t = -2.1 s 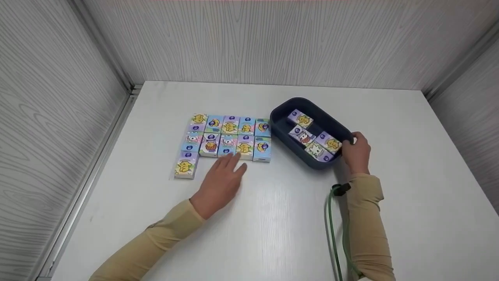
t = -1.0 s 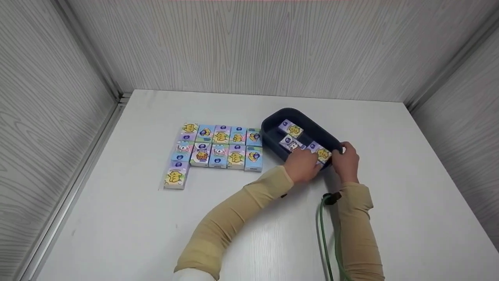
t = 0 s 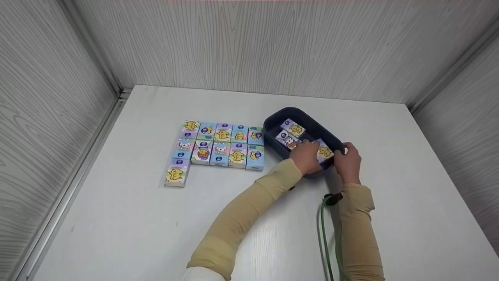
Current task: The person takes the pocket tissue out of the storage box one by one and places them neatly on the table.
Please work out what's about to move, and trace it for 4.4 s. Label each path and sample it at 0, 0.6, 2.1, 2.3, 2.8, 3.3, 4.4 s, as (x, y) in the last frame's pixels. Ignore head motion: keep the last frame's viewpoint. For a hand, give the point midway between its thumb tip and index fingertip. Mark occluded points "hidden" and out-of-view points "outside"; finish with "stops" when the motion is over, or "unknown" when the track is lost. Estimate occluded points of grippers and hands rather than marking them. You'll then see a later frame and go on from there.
purple tissue pack with white cat: (319, 157) (321, 151) (204, 184) (200, 178) (198, 175) stops
left hand: (316, 152) (323, 149) (208, 183) (204, 179) (204, 181) (212, 178) (295, 145)

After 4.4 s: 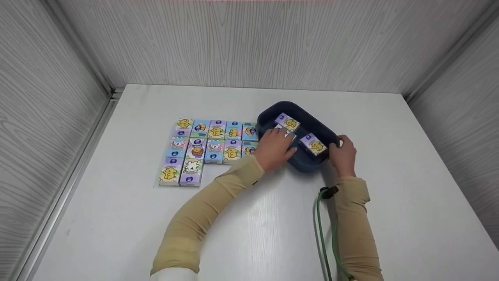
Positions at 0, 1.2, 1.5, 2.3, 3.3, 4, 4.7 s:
purple tissue pack with cat and drum: (285, 134) (292, 138) (294, 135) (299, 143) (247, 183) (216, 178) (212, 172)
left hand: (289, 139) (292, 135) (294, 131) (296, 145) (245, 185) (220, 180) (224, 177)

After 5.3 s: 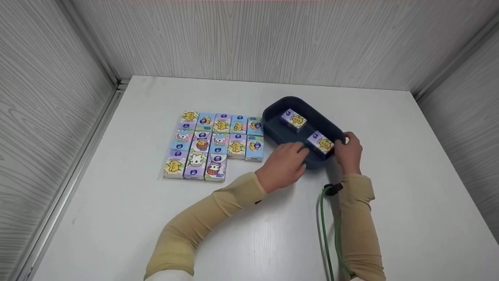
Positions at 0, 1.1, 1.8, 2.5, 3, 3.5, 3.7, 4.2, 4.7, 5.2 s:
purple tissue pack with yellow chick: (320, 142) (318, 142) (320, 137) (321, 133) (285, 153) (250, 171) (243, 173) (235, 170) (234, 168) (234, 167)
left hand: (301, 154) (327, 143) (315, 143) (323, 135) (288, 157) (256, 174) (249, 177) (240, 177) (239, 175) (276, 155)

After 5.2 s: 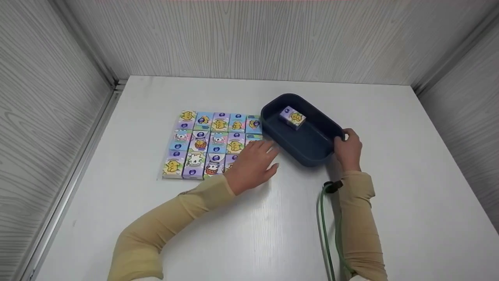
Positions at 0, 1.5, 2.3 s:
left hand: (275, 154) (295, 122) unknown

